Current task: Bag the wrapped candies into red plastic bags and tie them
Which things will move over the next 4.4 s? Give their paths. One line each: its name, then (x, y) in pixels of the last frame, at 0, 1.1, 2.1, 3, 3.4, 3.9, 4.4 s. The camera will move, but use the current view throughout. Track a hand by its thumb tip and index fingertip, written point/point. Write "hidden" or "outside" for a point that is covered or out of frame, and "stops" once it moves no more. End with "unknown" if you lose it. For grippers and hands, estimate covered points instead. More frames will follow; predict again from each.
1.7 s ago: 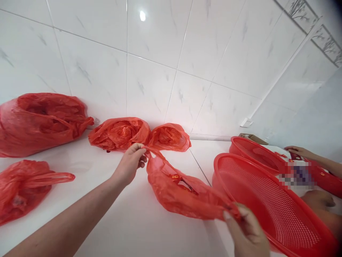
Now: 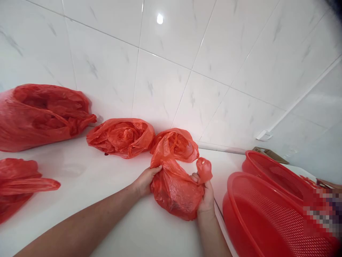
red plastic bag: (177, 191) (176, 204) (177, 215) (175, 209) (174, 213) (177, 216) (176, 210)
left hand: (164, 167)/(167, 167) (169, 177)/(172, 175) (182, 197)/(179, 170) (173, 172)/(176, 172) (179, 182)/(183, 191) (174, 192)/(180, 195) (171, 188)/(179, 189)
right hand: (200, 175)/(198, 180) (194, 179)/(194, 191) (181, 174)/(178, 185) (174, 186)/(176, 172) (176, 184)/(176, 186) (177, 188)/(177, 185) (178, 186)/(180, 183)

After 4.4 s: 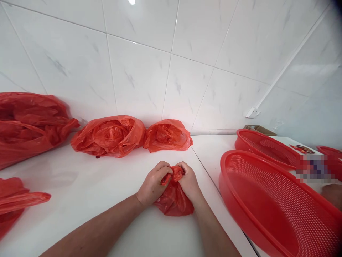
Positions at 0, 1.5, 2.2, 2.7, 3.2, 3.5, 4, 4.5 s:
red plastic bag: (174, 196) (181, 190) (116, 194) (48, 198) stops
small red bag holding spare bags: (168, 136) (168, 136) (168, 136) (168, 136) (168, 136) (168, 135) (177, 142) (169, 135)
left hand: (167, 177)/(174, 177) (185, 193)/(191, 175) unknown
right hand: (174, 174)/(176, 171) (200, 161)/(199, 157) (184, 162)/(183, 159) (182, 165)/(180, 164) (186, 162)/(182, 168) (184, 159)/(182, 162) (188, 156)/(190, 152) (203, 157)/(200, 153)

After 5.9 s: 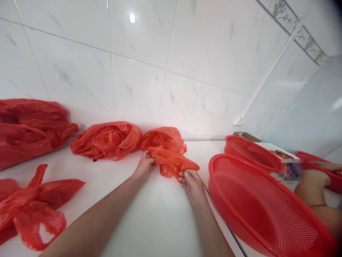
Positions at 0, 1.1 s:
left hand: (155, 162)/(153, 151) (171, 181)/(177, 181)

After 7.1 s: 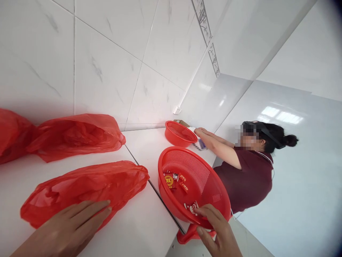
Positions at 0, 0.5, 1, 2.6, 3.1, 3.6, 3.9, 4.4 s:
red plastic bag: (85, 191) (85, 191) (85, 191) (85, 191) (85, 191) (85, 191) (85, 191) (80, 204)
right hand: (199, 223)/(194, 211) (204, 208)/(198, 210) (204, 207)/(198, 210) (203, 206)/(203, 214) (193, 206)/(190, 195) (193, 211)/(189, 210) (183, 191)/(178, 172) (187, 185)/(186, 184)

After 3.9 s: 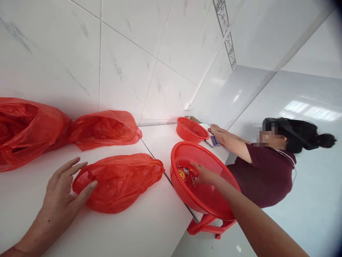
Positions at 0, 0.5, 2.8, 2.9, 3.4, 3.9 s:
red plastic bag: (118, 182) (117, 183) (112, 182) (113, 181) (108, 186) (118, 178)
bunch of wrapped candies: (186, 176) (186, 174) (129, 170) stops
left hand: (96, 179)/(88, 164) (96, 179)/(88, 163) (85, 193)/(104, 167) (89, 192)/(103, 166) (85, 192)/(109, 171) (85, 187)/(98, 177)
right hand: (195, 184)/(191, 166) (199, 179)/(199, 178) (179, 156)/(180, 150) (172, 157)/(171, 148) (137, 165)/(137, 153) (151, 153)/(150, 153)

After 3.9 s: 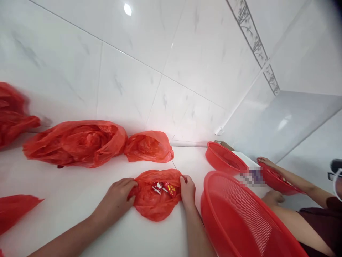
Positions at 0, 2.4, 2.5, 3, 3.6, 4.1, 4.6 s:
red plastic bag: (158, 195) (153, 196) (152, 193) (148, 194) (160, 209) (154, 215) (154, 225)
left hand: (130, 195)/(139, 188) (151, 181)/(149, 183) (147, 180)/(146, 184) (134, 172)/(135, 172) (149, 189)/(154, 185) (141, 180)/(144, 182) unknown
right hand: (184, 176)/(182, 176) (168, 189)/(167, 175) (172, 181)/(167, 176) (171, 193)/(168, 173) (183, 176)/(179, 176) (172, 184)/(168, 193) (159, 187)/(156, 190)

